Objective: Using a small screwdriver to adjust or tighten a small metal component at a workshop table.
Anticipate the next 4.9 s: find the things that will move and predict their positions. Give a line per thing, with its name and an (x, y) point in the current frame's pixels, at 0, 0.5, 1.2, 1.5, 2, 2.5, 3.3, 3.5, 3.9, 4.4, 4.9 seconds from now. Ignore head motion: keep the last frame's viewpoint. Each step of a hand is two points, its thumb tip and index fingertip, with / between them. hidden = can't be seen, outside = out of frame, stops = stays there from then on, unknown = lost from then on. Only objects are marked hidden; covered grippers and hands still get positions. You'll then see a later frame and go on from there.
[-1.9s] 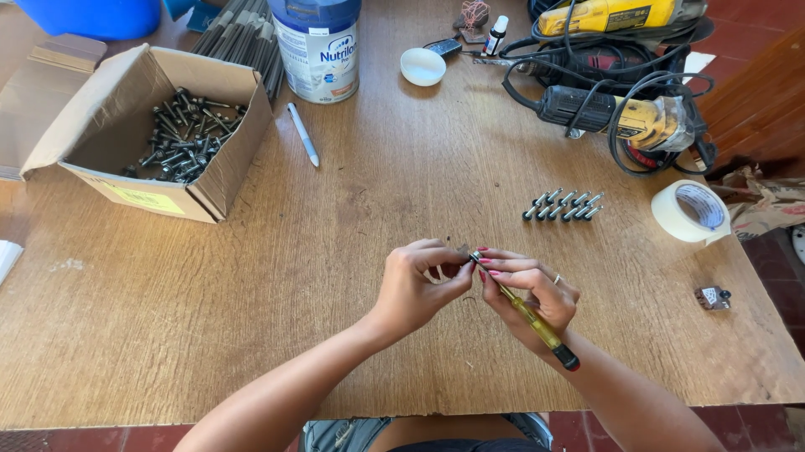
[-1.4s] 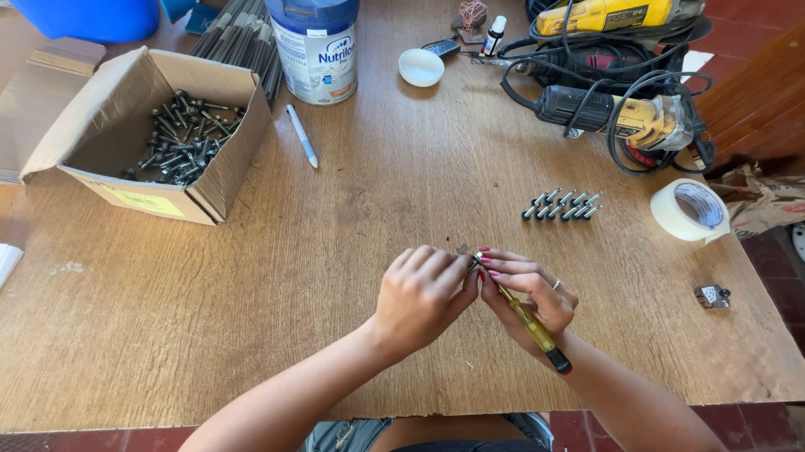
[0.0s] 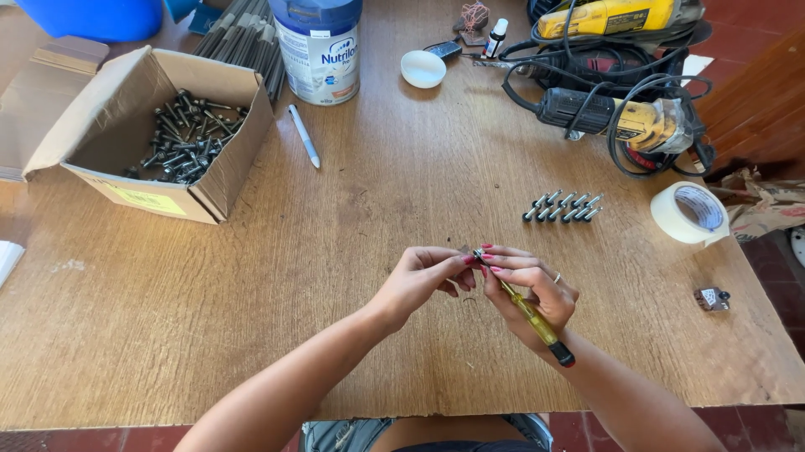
yellow-handled screwdriver: (530, 314) (529, 315) (534, 314) (534, 315) (554, 288) (532, 271) (543, 277) (535, 305) (501, 361) (495, 347) (522, 375)
metal screw with black washer: (473, 257) (475, 256) (478, 255) (479, 257) (471, 248) (470, 250) (455, 240) (450, 236) (307, 155) hidden hidden
left hand: (468, 261)/(478, 267) (472, 266)/(478, 254) (471, 263)/(483, 258) (476, 268)/(483, 255) (455, 262)/(466, 252) (459, 254)/(468, 246) (450, 240)/(456, 240) (442, 234)/(449, 235) (303, 165)/(310, 160) (226, 149)/(220, 142) (540, 227)/(527, 204)
right hand: (479, 268)/(490, 274) (479, 269)/(490, 275) (481, 267)/(493, 274) (481, 268)/(493, 274) (504, 249)/(512, 249) (476, 258)/(484, 232) (501, 243)/(498, 234) (491, 272)/(486, 261) (455, 331)/(459, 318) (452, 321)/(454, 309) (475, 348)/(479, 334)

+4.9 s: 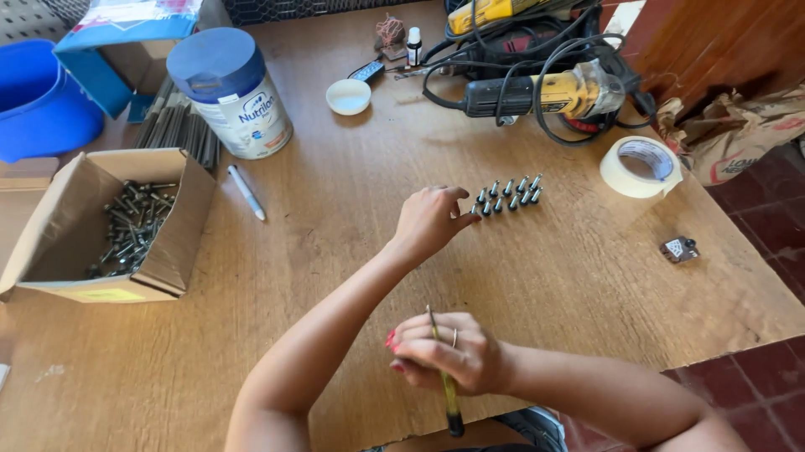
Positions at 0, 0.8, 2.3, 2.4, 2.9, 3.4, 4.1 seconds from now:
yellow-handled screwdriver: (447, 379) (452, 289) (457, 297) (456, 297) (456, 307) stops
metal screw with black washer: (474, 210) (401, 240) (391, 266) (391, 267) (395, 272) stops
left hand: (480, 219)/(464, 199) (393, 250)/(394, 241) (390, 262)/(402, 262) (391, 263)/(403, 263) (396, 268)/(407, 265) stops
right hand: (398, 363)/(398, 349) (409, 270)/(412, 245) (415, 269)/(419, 251) (410, 272)/(418, 261) (402, 278)/(410, 281) stops

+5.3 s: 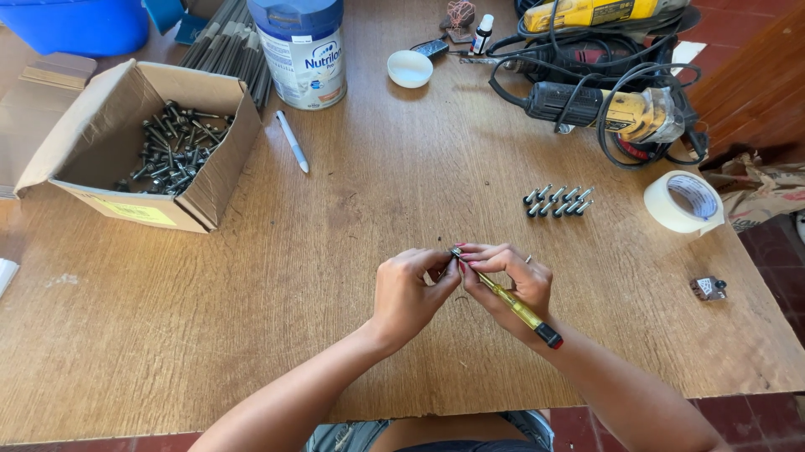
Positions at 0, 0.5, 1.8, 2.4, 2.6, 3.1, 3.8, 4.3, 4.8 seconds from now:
left hand: (453, 262)/(454, 262) (456, 253)/(468, 259) stops

